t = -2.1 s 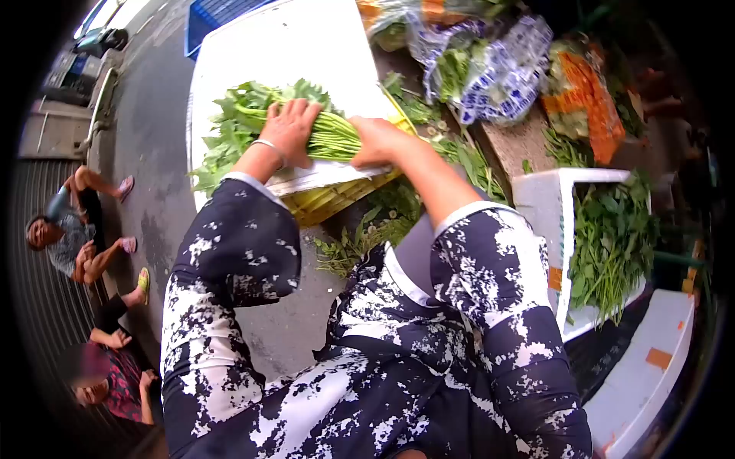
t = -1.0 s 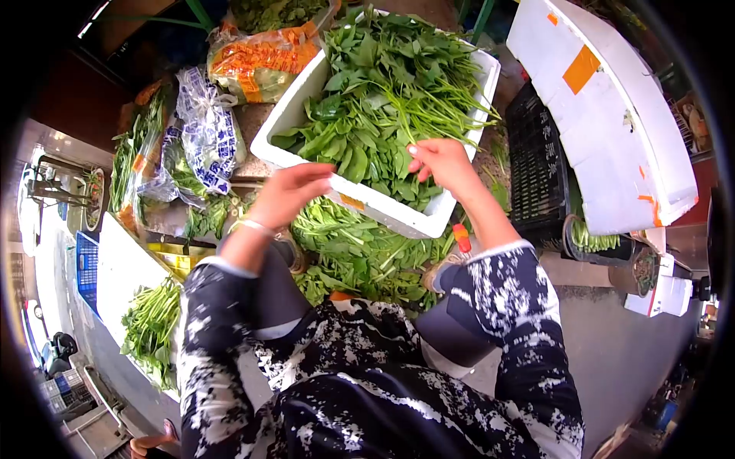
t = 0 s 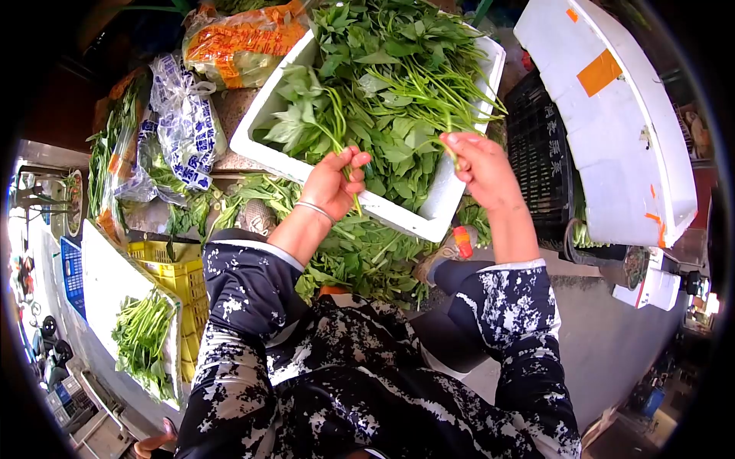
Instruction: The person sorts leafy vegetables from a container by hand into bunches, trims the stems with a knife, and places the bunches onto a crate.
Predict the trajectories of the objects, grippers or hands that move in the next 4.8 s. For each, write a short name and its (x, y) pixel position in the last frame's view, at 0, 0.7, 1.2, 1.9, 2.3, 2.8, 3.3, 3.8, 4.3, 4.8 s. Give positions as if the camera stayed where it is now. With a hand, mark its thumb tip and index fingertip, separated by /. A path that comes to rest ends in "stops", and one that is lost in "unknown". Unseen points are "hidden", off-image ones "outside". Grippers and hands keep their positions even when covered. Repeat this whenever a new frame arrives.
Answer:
bunch of long-stemmed leafy greens: (322, 124) (286, 104) (241, 103) (221, 109) (242, 116) (259, 109) (262, 100) (263, 100) (279, 104) (291, 111)
left hand: (347, 149)/(352, 152) (299, 130)/(295, 144) (257, 119)/(258, 131) (236, 116)/(239, 126) (257, 115)/(258, 124) (290, 112)/(287, 123) (292, 111)/(288, 121) (291, 110)/(289, 120) (296, 114)/(299, 122) (323, 129)/(321, 136)
right hand: (448, 138)/(442, 144) (435, 131)/(448, 96) (430, 114)/(432, 87) (469, 82)/(458, 84) (448, 126)/(452, 126) outside unknown

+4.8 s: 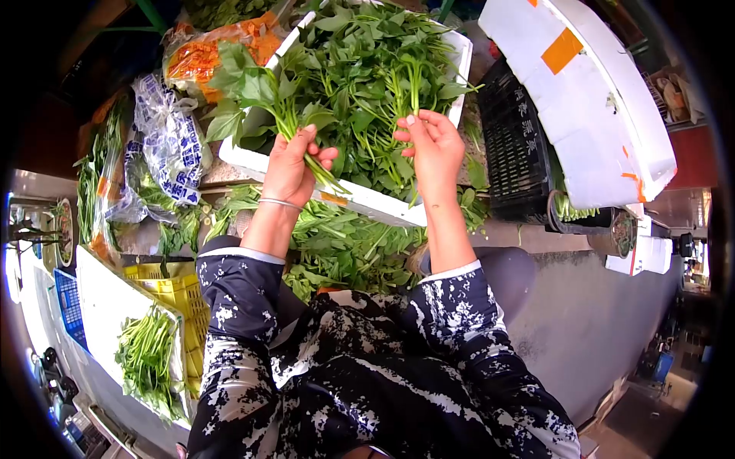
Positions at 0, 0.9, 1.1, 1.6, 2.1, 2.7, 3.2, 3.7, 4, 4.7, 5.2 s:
bunch of long-stemmed leafy greens: (279, 112) (287, 128) (291, 138) (288, 143) (278, 135) (247, 154) (252, 152) (244, 174) (259, 180) (271, 168) (260, 170)
left hand: (311, 127)/(308, 133) (309, 149)/(312, 145) (313, 155)/(317, 157) (306, 156)/(311, 154) (300, 157)/(309, 153) (285, 171)/(295, 181) (297, 175)/(302, 181) (281, 181)/(300, 184) (275, 190)/(293, 184) (302, 199)/(307, 202) (302, 211)/(290, 205)
right hand: (413, 119)/(413, 117) (366, 141)/(372, 129) (347, 173)/(354, 160) (355, 175)/(360, 166) (389, 139)/(372, 128) (302, 207)/(295, 215) (301, 218)/(304, 228) (315, 229)/(311, 247) (321, 200)/(314, 218) (313, 227)/(312, 240) (251, 163)/(308, 113)

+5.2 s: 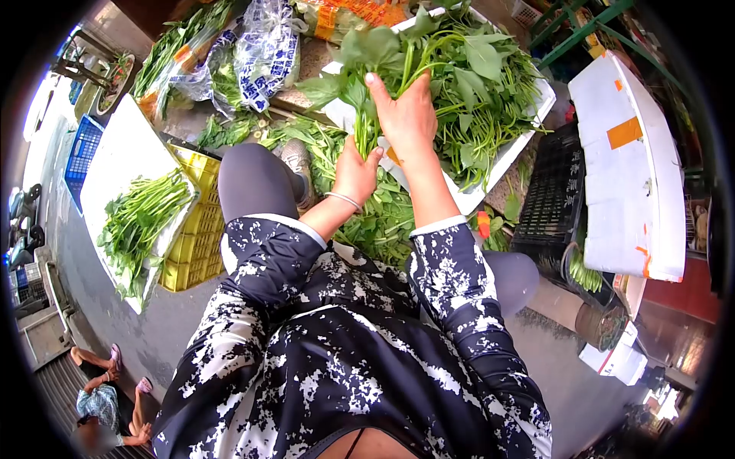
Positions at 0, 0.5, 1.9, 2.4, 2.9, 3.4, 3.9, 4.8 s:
bunch of long-stemmed leafy greens: (367, 94) (359, 120) (362, 100) (359, 105) (361, 102) (362, 94) (363, 91) (366, 101)
left hand: (378, 148)/(369, 138) (375, 196)/(375, 177) (375, 132)/(383, 137) (379, 135)/(381, 138) (381, 129)/(383, 137) (372, 114)/(376, 129) (373, 115)/(372, 131) (380, 121)/(380, 139)
right hand: (372, 80)/(429, 73) (365, 113)/(352, 111) (388, 159)/(391, 165) (388, 171)/(389, 173) (385, 174)/(392, 179) (391, 168)/(393, 174) (488, 143)/(496, 151) (475, 153)/(478, 150)

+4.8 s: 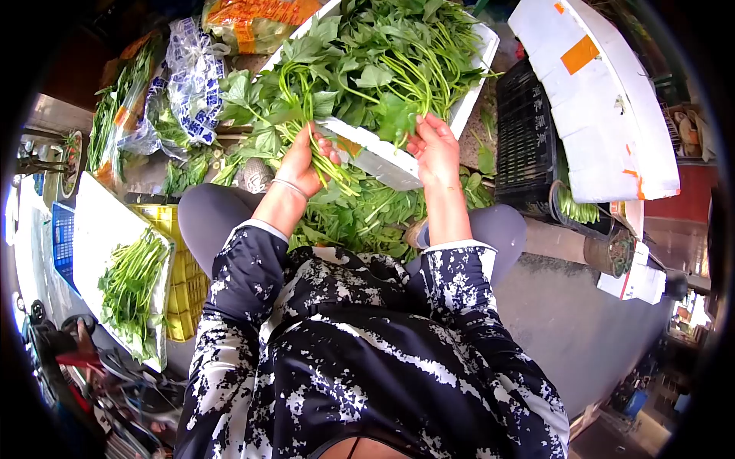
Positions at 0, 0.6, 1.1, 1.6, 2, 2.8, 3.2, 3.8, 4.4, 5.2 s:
bunch of long-stemmed leafy greens: (292, 106) (301, 117) (293, 110) (310, 101) (263, 89) (305, 124) (310, 128) (312, 131) (299, 120) (272, 87)
left hand: (312, 120)/(316, 138) (317, 130)/(333, 137) (315, 134)/(328, 134) (315, 131)/(338, 136) (271, 118)/(287, 117) (345, 147)/(348, 145) (349, 153)/(357, 151) (350, 151)/(354, 151) (329, 143)/(337, 135) (292, 121)/(299, 104)
right hand: (418, 120)/(422, 116) (358, 169)/(362, 162) (355, 130)/(357, 120) (445, 100)/(455, 108) (445, 125)/(438, 122) (391, 149)/(381, 150) (370, 156)/(360, 159) (363, 153)/(362, 148) (380, 223)/(381, 216) (443, 97)/(450, 104)

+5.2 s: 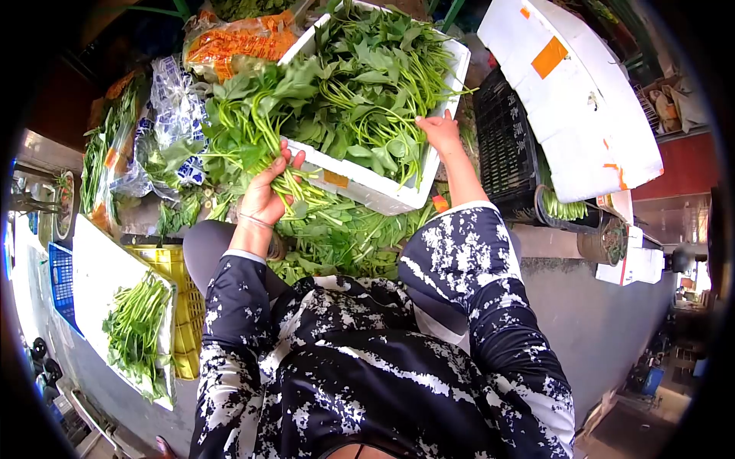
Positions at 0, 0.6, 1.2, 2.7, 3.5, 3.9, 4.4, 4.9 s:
bunch of long-stemmed leafy greens: (257, 129) (279, 152) (280, 150) (261, 143) (268, 142) (270, 145) stops
left hand: (279, 161)/(284, 143) (315, 188)/(328, 169) (313, 178)/(316, 177) (300, 166)/(304, 161) (306, 171)/(306, 169) (307, 171)/(308, 167) (309, 173)/(310, 169) (311, 178)/(312, 169)
right hand: (421, 119)/(428, 125) (337, 105)/(347, 100) (369, 96)/(373, 98) (337, 186)/(334, 171) (302, 157)/(304, 158) (342, 167)/(338, 175) (360, 264)/(366, 260) (305, 135)/(304, 135)

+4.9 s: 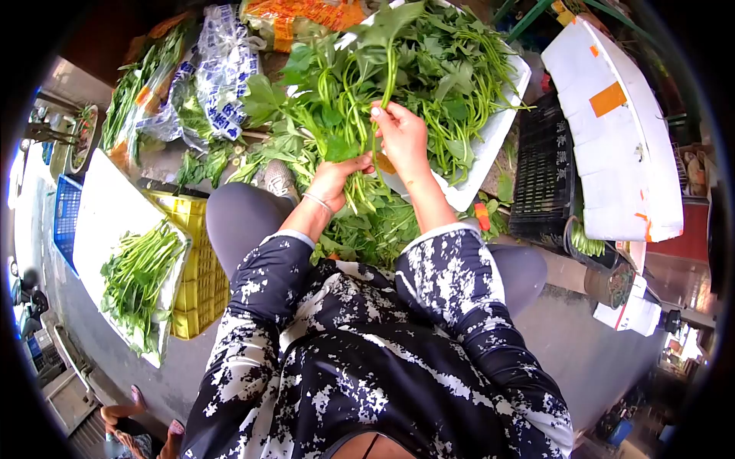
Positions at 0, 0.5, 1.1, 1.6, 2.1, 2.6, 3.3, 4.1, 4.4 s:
bunch of long-stemmed leafy greens: (335, 115) (336, 104) (336, 98) (338, 114) (335, 116) (333, 114) (339, 118) (337, 102) (339, 95)
left hand: (367, 158)/(369, 148) (367, 155)/(368, 149) (373, 149)/(372, 141) (374, 153)/(377, 145) (373, 153)/(371, 147) (370, 154)/(370, 147) (372, 163)/(370, 154) (363, 146)/(363, 143) (363, 140)/(366, 141)
right hand: (372, 113)/(369, 112) (422, 74)/(418, 73) (481, 65)/(486, 64) (386, 160)/(390, 151) (379, 144)/(378, 143) (398, 247)/(405, 249) (383, 174)/(387, 182) (480, 110)/(476, 107) (493, 97)/(496, 103)

